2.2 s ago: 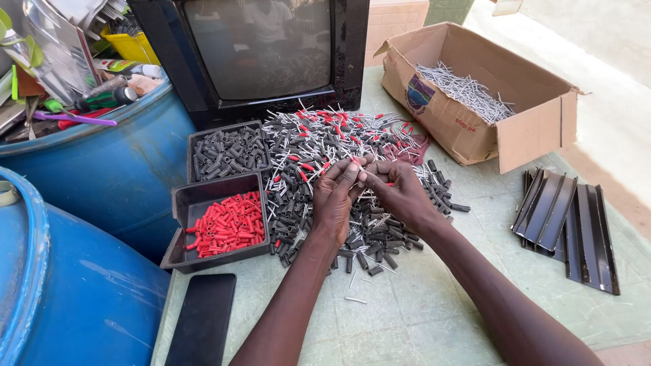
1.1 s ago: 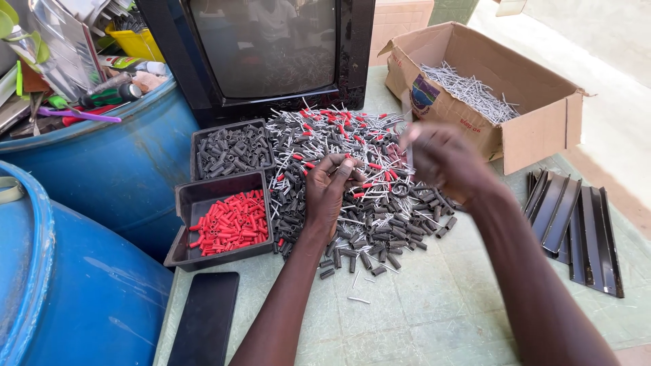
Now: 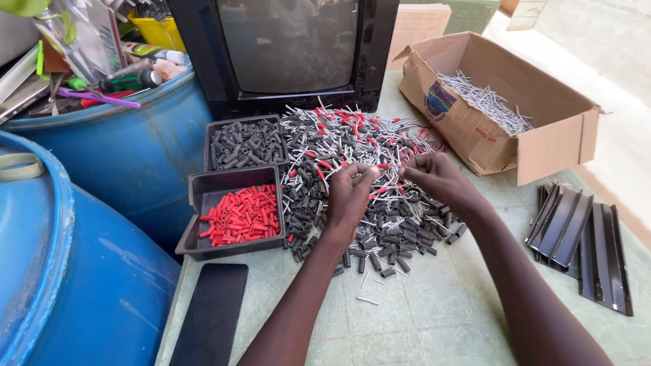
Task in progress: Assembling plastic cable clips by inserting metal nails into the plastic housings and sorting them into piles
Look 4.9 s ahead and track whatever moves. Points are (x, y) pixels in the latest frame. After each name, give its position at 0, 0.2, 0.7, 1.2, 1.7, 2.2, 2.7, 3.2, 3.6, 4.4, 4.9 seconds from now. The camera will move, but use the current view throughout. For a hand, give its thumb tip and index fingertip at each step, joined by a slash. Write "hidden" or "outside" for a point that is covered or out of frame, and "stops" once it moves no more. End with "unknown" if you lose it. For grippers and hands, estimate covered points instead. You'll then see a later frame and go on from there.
handful of red plastic sleeves: hidden hidden (375, 201) (387, 162) (421, 174) (376, 211) hidden hidden hidden hidden hidden
left hand: (378, 169)/(381, 171) (384, 167)/(386, 164) (343, 156)/(346, 158) (381, 170)/(383, 170) (379, 170)/(383, 171) (382, 159)/(383, 160) (339, 148)/(345, 155) (370, 163)/(374, 169) (380, 172)/(388, 164) (366, 173)/(374, 162) (438, 150)/(441, 134)
right hand: (402, 173)/(398, 180) (384, 180)/(382, 192) (379, 196)/(373, 207) (386, 164)/(382, 164) (415, 145)/(404, 155) (363, 174)/(357, 192) (560, 48)/(530, 77) (382, 155)/(372, 165) (378, 151)/(370, 160) (499, 95)/(487, 89) (503, 143)/(499, 143)

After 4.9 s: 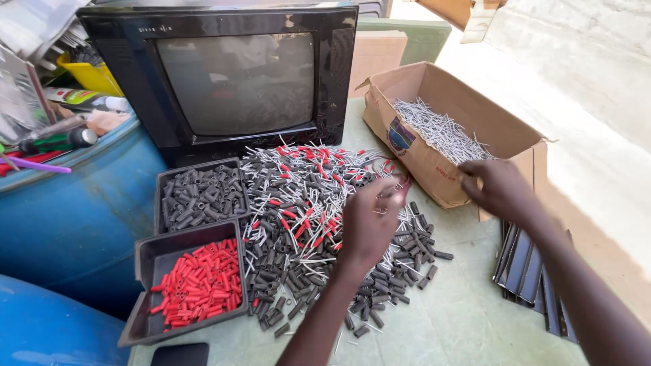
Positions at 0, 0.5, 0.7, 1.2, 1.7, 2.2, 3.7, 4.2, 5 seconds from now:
open cardboard box of nails: (448, 138) (445, 127) (437, 124) (432, 122) (433, 120) (433, 119) (438, 113) (435, 127) (440, 125)
handful of red plastic sleeves: hidden (452, 161) (452, 161) (452, 161) (452, 161) (456, 166) (457, 123) hidden hidden
left hand: (397, 197)/(399, 179) (449, 183)/(454, 175) (436, 189)/(450, 177) (427, 197)/(448, 178) (430, 197)/(448, 175) (433, 199)/(447, 174) (448, 166)/(414, 142) (498, 192)/(481, 175) (472, 224)/(480, 195)
right hand: (461, 178)/(457, 176) (480, 140)/(464, 143) (471, 156)/(484, 158) (465, 173)/(464, 171) (461, 164)/(464, 164) (451, 183)/(455, 182) (457, 137)/(454, 141) (462, 121)/(469, 142) (479, 186)/(488, 187)

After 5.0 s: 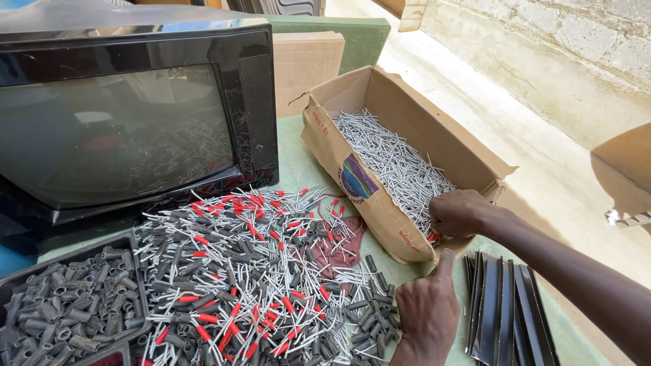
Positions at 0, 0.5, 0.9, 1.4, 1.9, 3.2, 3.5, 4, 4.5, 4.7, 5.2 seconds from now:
handful of red plastic sleeves: hidden hidden hidden hidden hidden (414, 208) (418, 187) hidden hidden hidden hidden
left hand: (441, 284)/(447, 251) (439, 284)/(445, 250) (441, 283)/(444, 248) (441, 286)/(446, 250) (441, 283)/(445, 248) (446, 273)/(446, 245) (446, 267)/(445, 244) (449, 260)/(436, 255) (411, 282)/(410, 247) (400, 286)/(408, 249) (404, 288)/(408, 247)
right hand: (441, 225)/(452, 229) (436, 219)/(448, 223) (424, 211)/(427, 228) (445, 227)/(459, 224) (432, 238)/(444, 233) (412, 211)/(429, 216) (416, 184)/(422, 204) (420, 191)/(420, 212) (406, 209)/(423, 226) (409, 231)/(408, 244) (408, 241)/(421, 238)

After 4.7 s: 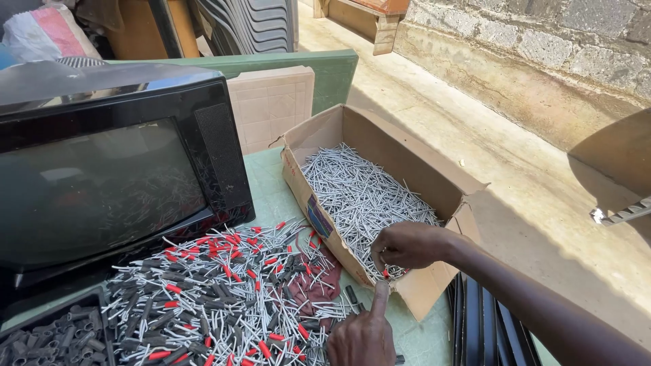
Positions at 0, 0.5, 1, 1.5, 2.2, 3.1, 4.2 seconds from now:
open cardboard box of nails: (370, 203) (371, 204) (370, 207) (373, 212) (342, 221) (368, 211) (369, 215)
left hand: (378, 318)/(382, 278) (382, 319)/(382, 276) (387, 322)/(383, 277) (394, 324)/(392, 285) (411, 344)/(400, 291) (385, 316)/(384, 275) (387, 316)/(385, 277)
right hand: (382, 259)/(382, 273) (385, 268)/(397, 264) (389, 270)/(398, 268) (303, 248)/(332, 263) outside (382, 220)/(364, 225) (401, 233)/(391, 244)

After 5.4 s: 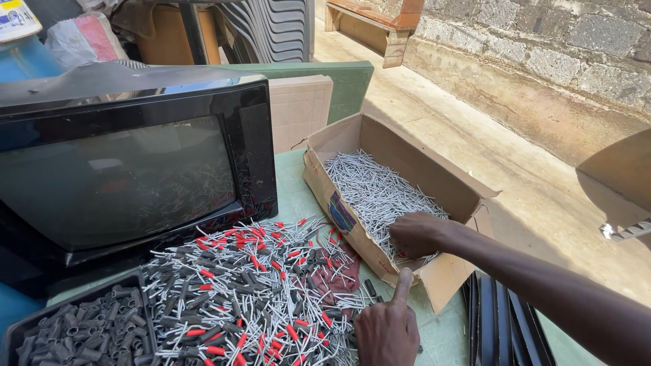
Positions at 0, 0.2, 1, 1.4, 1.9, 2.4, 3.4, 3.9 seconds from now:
left hand: (406, 308)/(405, 265) (404, 307)/(403, 265) (402, 308)/(405, 265) (423, 288)/(410, 266) (414, 283)/(412, 265) (416, 287)/(408, 265) stops
right hand: (414, 245)/(416, 246) (406, 242)/(413, 245) (398, 255)/(407, 254) (421, 248)/(426, 254) (417, 224)/(409, 231) (403, 235)/(382, 243) (396, 196)/(378, 181) (367, 216)/(369, 220)

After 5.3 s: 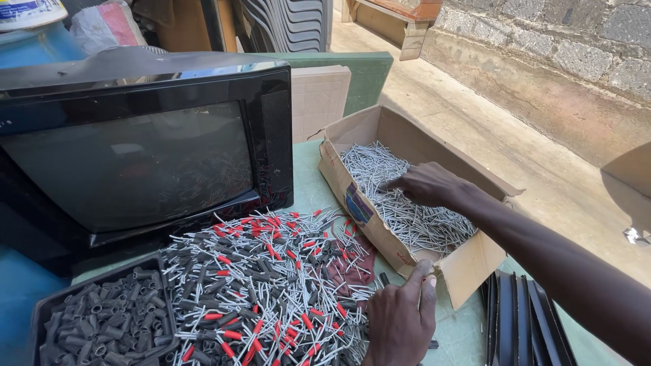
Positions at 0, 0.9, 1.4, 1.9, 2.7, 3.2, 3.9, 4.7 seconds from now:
open cardboard box of nails: (409, 199) (411, 198) (411, 199) (412, 197) (426, 201) stops
left hand: (432, 281)/(427, 258) (432, 279)/(428, 256) (435, 279)/(428, 257) (433, 277)/(430, 255) (407, 305)/(409, 254) outside outside outside/(288, 347)
right hand: (403, 182)/(378, 187) (415, 212)/(413, 199) (436, 207)/(427, 214) (433, 173)/(429, 184) (414, 263)/(396, 252) (175, 343)/outside (276, 339)/(261, 331) (315, 330)/(306, 325)

